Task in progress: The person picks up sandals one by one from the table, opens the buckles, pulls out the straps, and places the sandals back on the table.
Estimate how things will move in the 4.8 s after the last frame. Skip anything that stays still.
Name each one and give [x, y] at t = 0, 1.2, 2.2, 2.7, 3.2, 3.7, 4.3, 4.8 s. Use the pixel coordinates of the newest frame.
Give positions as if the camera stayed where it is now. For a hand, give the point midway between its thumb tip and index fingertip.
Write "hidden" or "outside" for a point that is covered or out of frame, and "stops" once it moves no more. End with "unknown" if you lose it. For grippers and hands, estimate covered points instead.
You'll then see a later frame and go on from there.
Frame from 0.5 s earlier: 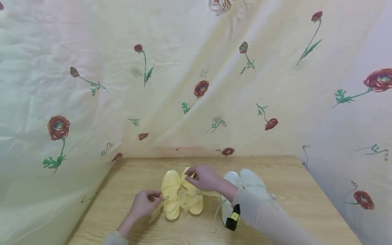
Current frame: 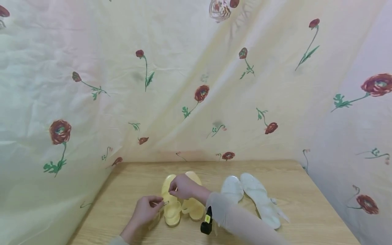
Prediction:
right hand: [176, 193] [175, 204] [176, 203] [175, 205] [177, 204] [175, 205] [174, 204] [177, 205]

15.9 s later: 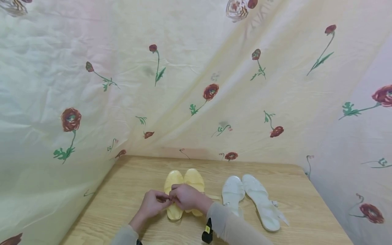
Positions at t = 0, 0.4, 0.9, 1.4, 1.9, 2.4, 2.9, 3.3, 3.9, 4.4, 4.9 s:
left hand: [178, 200] [177, 199] [178, 199] [178, 199] [177, 200] [173, 186] [161, 185] [160, 186] [176, 197] [180, 198] [176, 196]
right hand: [178, 200] [179, 195] [180, 196] [177, 199] [186, 194] [181, 189] [180, 185] [184, 191] [179, 198] [181, 199] [179, 196]

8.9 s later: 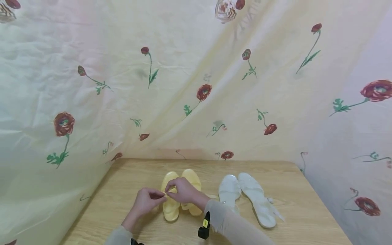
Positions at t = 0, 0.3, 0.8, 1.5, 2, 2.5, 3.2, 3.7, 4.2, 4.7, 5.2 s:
left hand: [172, 197] [171, 198] [172, 198] [171, 198] [172, 198] [169, 199] [170, 198] [169, 198] [168, 197] [161, 182] [192, 185]
right hand: [173, 194] [172, 196] [174, 194] [173, 196] [173, 197] [175, 198] [175, 197] [173, 197] [175, 193] [182, 178] [207, 184]

